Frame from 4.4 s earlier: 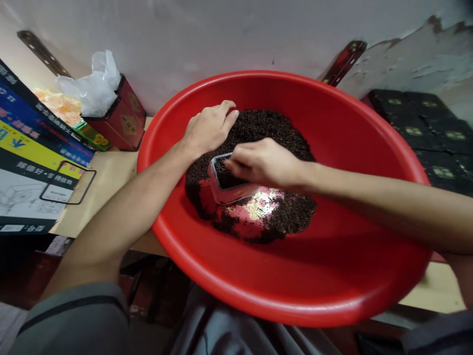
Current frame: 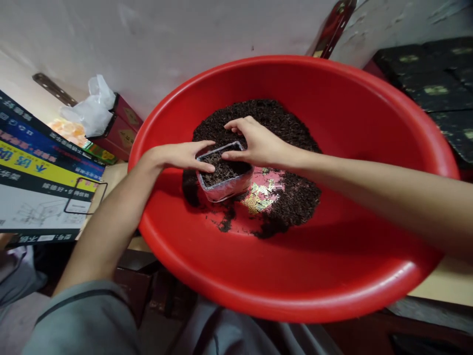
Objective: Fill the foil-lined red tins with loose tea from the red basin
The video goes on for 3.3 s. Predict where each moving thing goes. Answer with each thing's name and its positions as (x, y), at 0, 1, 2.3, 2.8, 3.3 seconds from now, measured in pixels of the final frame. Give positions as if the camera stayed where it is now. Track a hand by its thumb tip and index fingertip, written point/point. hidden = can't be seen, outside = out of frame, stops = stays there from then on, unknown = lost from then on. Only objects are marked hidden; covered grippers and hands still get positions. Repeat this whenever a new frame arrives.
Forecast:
left hand: (215, 170)/(217, 141) (213, 127)/(209, 144) (214, 128)/(210, 142) (211, 132)/(207, 146) (239, 180)/(234, 127)
right hand: (223, 157)/(222, 131) (239, 231)/(235, 225) (228, 149)/(228, 150) (237, 209)/(235, 214) (247, 214)/(252, 200)

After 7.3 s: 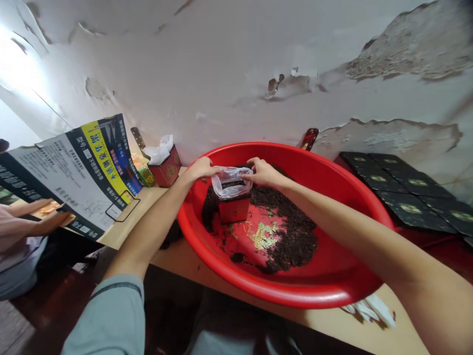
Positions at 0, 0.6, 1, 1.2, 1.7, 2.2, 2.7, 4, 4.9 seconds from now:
translucent plastic liner bag: (232, 182) (233, 181) (231, 181) (231, 178) (231, 178) (236, 185) (235, 195) (229, 188) (242, 196)
left hand: (221, 177)/(219, 175) (203, 168)/(207, 171) (217, 166)/(218, 167) (214, 148)/(215, 147) unknown
right hand: (244, 178)/(244, 167) (258, 163)/(248, 157) (250, 157)/(245, 156) (240, 154)/(234, 154) (251, 186)/(248, 165) (235, 208)/(229, 192) (240, 199)/(232, 200) (229, 189)/(232, 188) (240, 189)/(230, 181)

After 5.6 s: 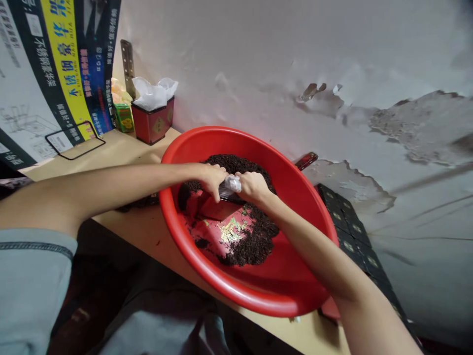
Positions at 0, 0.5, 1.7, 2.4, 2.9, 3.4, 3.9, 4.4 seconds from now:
translucent plastic liner bag: (231, 186) (235, 204) (234, 193) (222, 193) (223, 195) (220, 195) (219, 198) (216, 207)
left hand: (215, 203)/(227, 183) (216, 183)/(244, 163) (225, 215)/(233, 169) (228, 192)/(232, 180) (230, 183)/(228, 184) (228, 185)/(227, 186) (217, 193)/(226, 176) (217, 200)/(215, 192)
right hand: (233, 182)/(235, 183) (225, 197)/(214, 193) (228, 176)/(232, 184) (229, 185)/(238, 183) (238, 188)/(236, 183) (230, 190)/(235, 190) (226, 198)/(232, 185) (209, 168)/(218, 170)

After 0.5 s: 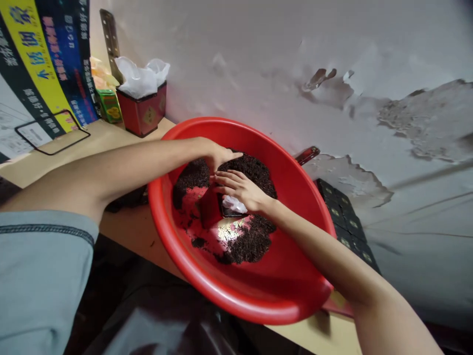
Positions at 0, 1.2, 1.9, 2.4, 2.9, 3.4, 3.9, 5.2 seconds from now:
red tea tin: (222, 204) (217, 206) (214, 202) (212, 204) (212, 204) (211, 203) (212, 206) (228, 214)
translucent plastic liner bag: (234, 203) (232, 192) (220, 192) (221, 194) (218, 194) (217, 197) (214, 204) (237, 205)
black tin lid: (129, 200) (129, 200) (129, 200) (129, 200) (129, 200) (129, 200) (129, 200) (125, 151)
left hand: (213, 181)/(243, 159) (223, 216)/(231, 166) (225, 192)/(230, 178) (227, 181)/(226, 182) (226, 183)/(225, 183) (214, 193)/(223, 173) (214, 199)/(212, 190) (113, 163)/(123, 139)
right hand: (222, 197)/(211, 192) (226, 174)/(229, 181) (227, 183)/(236, 181) (236, 187)/(234, 182) (228, 189)/(234, 190) (224, 197)/(230, 183) (206, 164)/(215, 166) (236, 215)/(245, 209)

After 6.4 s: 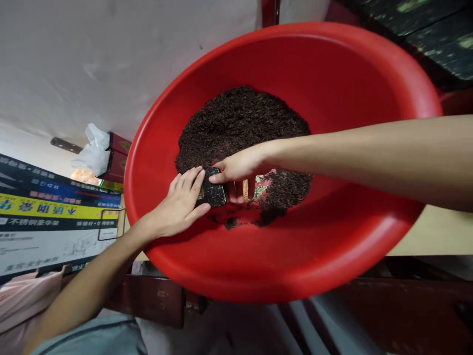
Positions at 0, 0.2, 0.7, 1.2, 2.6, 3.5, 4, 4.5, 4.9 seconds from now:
red tea tin: (223, 193) (219, 198) (180, 186) hidden hidden hidden hidden hidden hidden
black tin lid: (211, 188) (208, 191) (163, 177) hidden hidden hidden hidden hidden hidden
red tea tin: (115, 166) (115, 166) (115, 166) (115, 166) (115, 166) (115, 166) (142, 170) (177, 175) (215, 182)
translucent plastic liner bag: (92, 159) (92, 159) (92, 159) (92, 159) (92, 159) (92, 159) (120, 159) (156, 158) (198, 158)
left hand: (209, 208)/(207, 170) (210, 209)/(207, 163) (179, 189)/(138, 128) unknown
right hand: (200, 185)/(219, 188) (203, 182)/(215, 180) (199, 204)/(148, 141) unknown

